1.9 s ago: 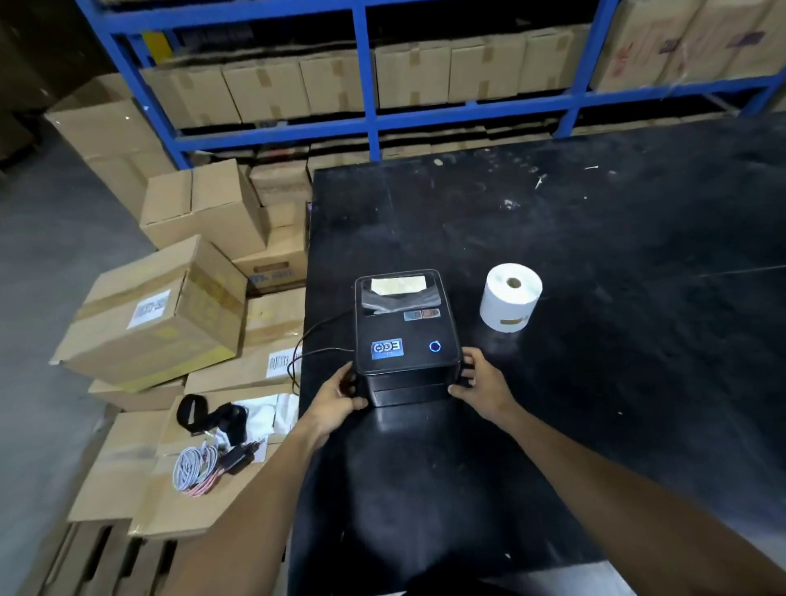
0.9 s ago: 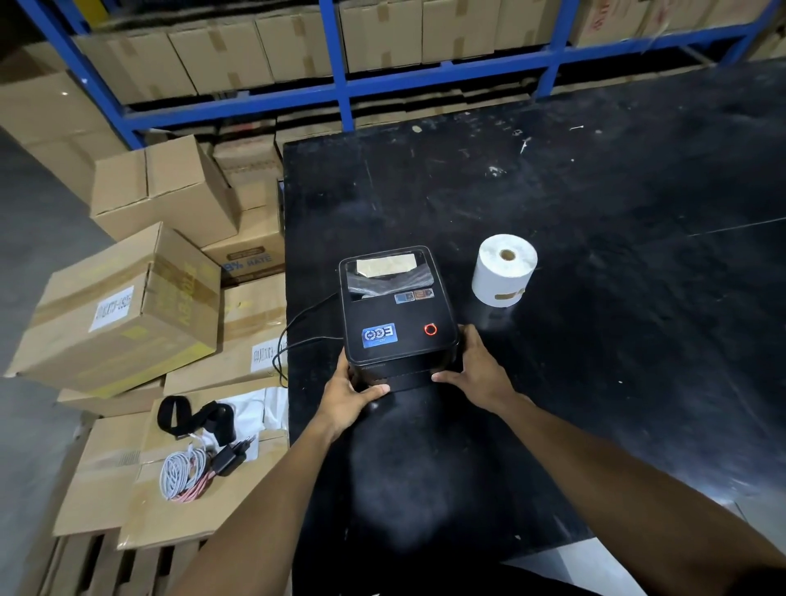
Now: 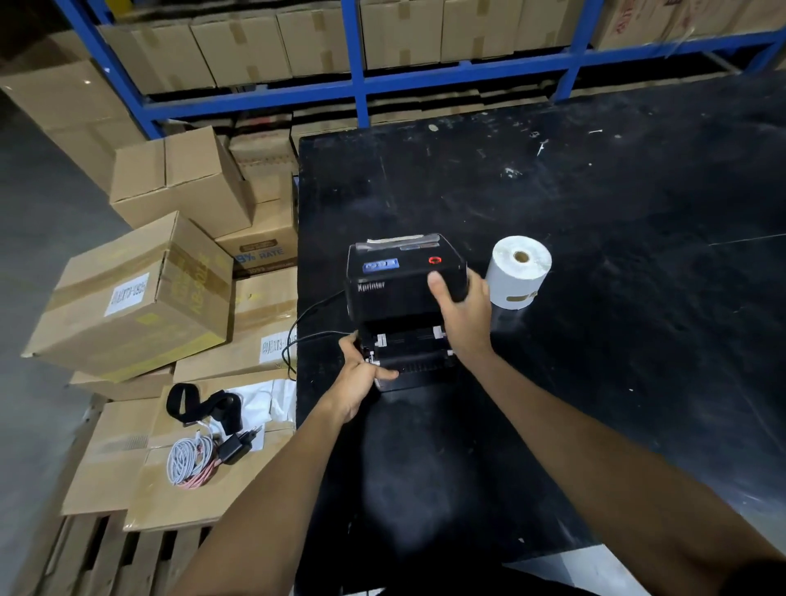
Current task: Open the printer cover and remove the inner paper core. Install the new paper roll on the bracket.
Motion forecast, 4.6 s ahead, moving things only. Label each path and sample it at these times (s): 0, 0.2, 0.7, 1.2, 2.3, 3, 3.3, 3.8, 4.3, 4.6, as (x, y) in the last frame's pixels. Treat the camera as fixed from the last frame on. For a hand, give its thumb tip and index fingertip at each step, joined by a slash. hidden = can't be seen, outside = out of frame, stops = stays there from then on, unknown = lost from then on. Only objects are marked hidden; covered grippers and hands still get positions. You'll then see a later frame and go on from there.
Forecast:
black label printer cover: (403, 273) (399, 234) (390, 196) stops
brown cardboard core: hidden (404, 291) (404, 291) (404, 292) (539, 318) (551, 354) (566, 353) (525, 356) (527, 372) (528, 374)
black roll spindle bracket: hidden (437, 287) (437, 287) (436, 287) (554, 318) (568, 353) (583, 351) (588, 347) (585, 368) (587, 372)
black spindle end plate: hidden hidden (369, 296) (372, 296) (503, 323) (509, 380) hidden hidden hidden hidden
left hand: (394, 378)/(365, 333) (389, 376)/(363, 334) (387, 366)/(363, 336) (371, 306)/(366, 289) (495, 312)/(492, 314) (516, 382)/(495, 379) (580, 347)/(553, 332) (540, 352)/(527, 356) (552, 364)/(519, 361) (541, 288)/(519, 294)
right hand: (432, 276)/(445, 270) (470, 215)/(450, 233) (443, 238)/(440, 209) (441, 291)/(437, 282) (573, 320)/(561, 316) (596, 348)/(582, 346) (593, 347)/(579, 347) (633, 343)/(625, 344) (631, 352)/(615, 357) (627, 325)/(615, 331)

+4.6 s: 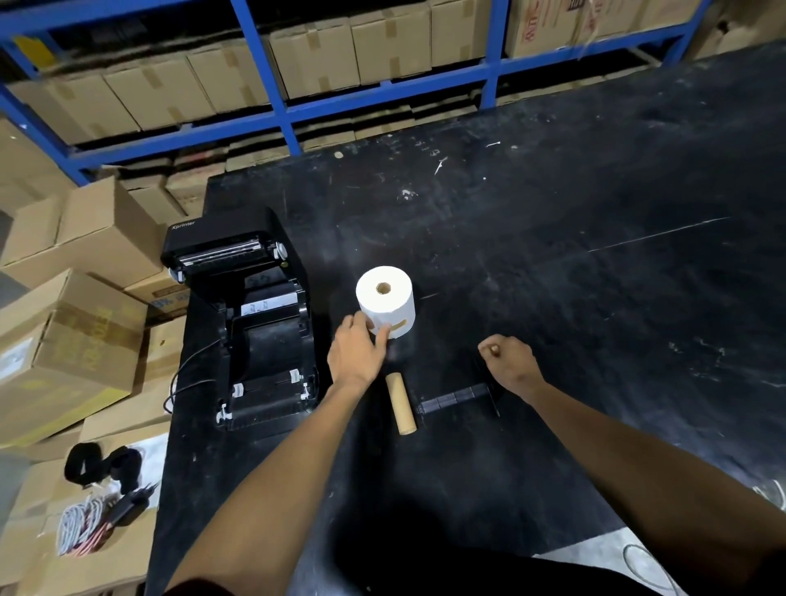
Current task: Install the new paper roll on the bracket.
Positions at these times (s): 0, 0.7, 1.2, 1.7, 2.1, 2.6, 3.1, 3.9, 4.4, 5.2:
white paper roll: (387, 301) (387, 296) (397, 306) (396, 306) (396, 315) (400, 322) (392, 349) (386, 347) (386, 339) (410, 313)
black roll spindle bracket: (457, 398) (457, 398) (457, 398) (457, 398) (457, 398) (457, 398) (454, 397) (456, 331) (454, 328) (414, 311)
strip of tan tape: (395, 326) (403, 314) (410, 304) (410, 300) (488, 338) (499, 358) stops
left hand: (386, 322)/(371, 329) (401, 312)/(385, 292) (397, 296)/(394, 304) (394, 289)/(393, 299) (387, 300)/(388, 312) (391, 308)/(393, 318) (379, 339)/(385, 344) (363, 340)/(379, 339) (369, 331)/(375, 332) (398, 302)/(373, 320)
right hand: (486, 347)/(480, 353) (415, 311)/(412, 297) (421, 291)/(413, 281) (417, 289)/(413, 294) (494, 332)/(493, 333) (504, 354)/(513, 350) (488, 381)/(485, 385) (500, 331)/(485, 329) (494, 317)/(481, 317) (449, 306)/(441, 302)

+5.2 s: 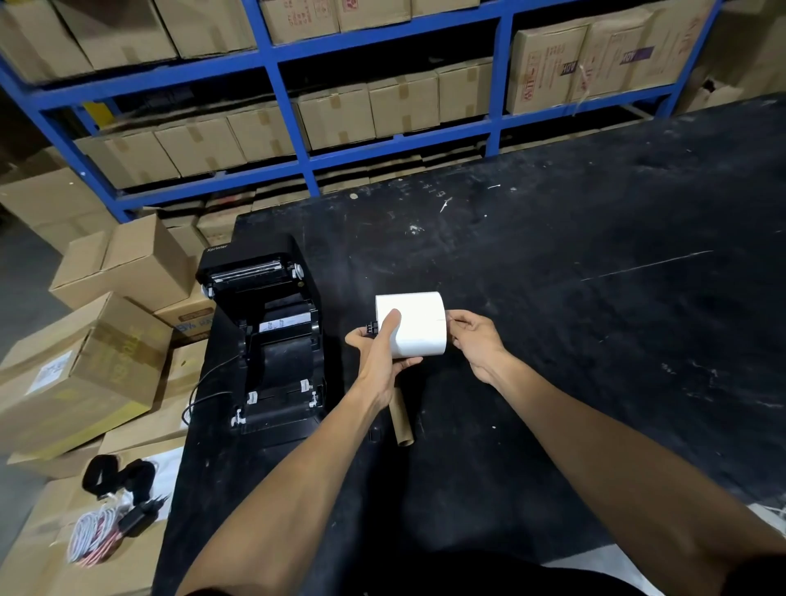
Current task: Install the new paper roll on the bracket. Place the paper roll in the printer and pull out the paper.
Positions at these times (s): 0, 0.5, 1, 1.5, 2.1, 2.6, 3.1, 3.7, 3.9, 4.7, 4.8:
white paper roll: (410, 324) (415, 317) (433, 316) (435, 342) (415, 338) (411, 328) (407, 327) (336, 325) (294, 326) (254, 336) (256, 337)
black roll spindle bracket: (415, 326) (416, 320) (430, 316) (430, 343) (411, 340) (408, 329) (404, 329) (339, 325) (298, 325) hidden hidden
black spindle end plate: hidden hidden hidden (370, 427) (365, 345) (374, 333) (371, 333) hidden hidden hidden hidden
left hand: (398, 313)/(376, 331) (405, 305)/(377, 316) (384, 322)/(378, 329) (380, 437)/(368, 426) (359, 352)/(362, 346) (367, 339)/(369, 330) (367, 341)/(369, 326) (315, 316)/(319, 327) (275, 322)/(283, 330) (236, 339)/(231, 334) (239, 341)/(233, 334)
right hand: (447, 321)/(439, 317) (444, 293)/(433, 313) (453, 297)/(454, 310) (452, 324)/(451, 335) (431, 320)/(430, 332) (427, 307)/(427, 320) (422, 307)/(420, 318) (346, 301)/(365, 307) (302, 301)/(323, 304) (266, 326)/(281, 317) (271, 331)/(286, 321)

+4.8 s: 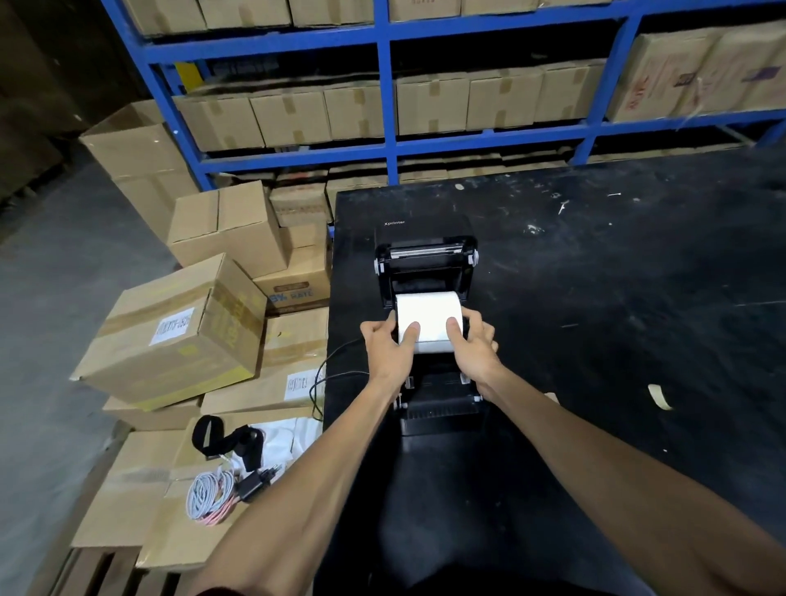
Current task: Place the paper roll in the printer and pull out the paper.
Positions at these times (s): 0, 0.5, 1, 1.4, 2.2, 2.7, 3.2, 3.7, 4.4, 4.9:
white paper roll: (429, 321) (435, 327) (432, 333) stops
left hand: (415, 323)/(397, 314) (423, 334)/(410, 324) (419, 341)/(408, 327) (421, 345)/(403, 331) (414, 345)/(397, 334) (417, 344)/(398, 334) (417, 346)/(396, 335) (425, 366)/(413, 366) (413, 382)/(412, 389) (446, 401)/(450, 387)
right hand: (452, 317)/(457, 309) (458, 327)/(461, 315) (455, 335)/(460, 322) (456, 342)/(462, 331) (452, 339)/(459, 327) (455, 343)/(466, 346) (453, 345)/(462, 345) (454, 356)/(464, 375) (458, 366)/(459, 373) (456, 367)/(459, 369)

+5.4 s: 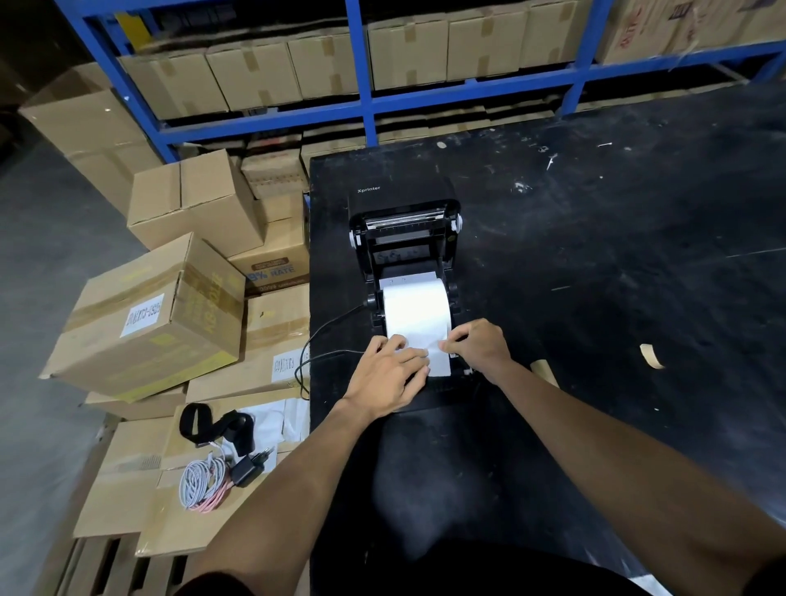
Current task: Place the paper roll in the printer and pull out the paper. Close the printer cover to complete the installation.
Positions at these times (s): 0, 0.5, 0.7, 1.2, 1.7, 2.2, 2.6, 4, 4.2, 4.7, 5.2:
black label printer cover: (404, 215) (404, 215) (404, 215) (404, 215) (404, 215) (404, 215) (404, 215) (419, 309) (418, 317) stops
left hand: (425, 365)/(424, 367) (435, 380)/(437, 362) (434, 380)/(435, 360) (418, 383)/(423, 375) (416, 406)/(420, 404) (418, 420)/(423, 419) (422, 383)/(418, 400) (376, 311)/(390, 296) (381, 333)/(364, 307) (378, 343)/(366, 323) (378, 345)/(367, 325)
right hand: (438, 345)/(445, 348) (459, 357)/(451, 351) (453, 379)/(443, 368) (453, 376)/(451, 381) (461, 407)/(450, 403) (462, 417)/(451, 413) (449, 384)/(461, 397) (462, 307)/(460, 289) (465, 314)/(467, 293) (472, 327)/(473, 314) (474, 329)/(473, 318)

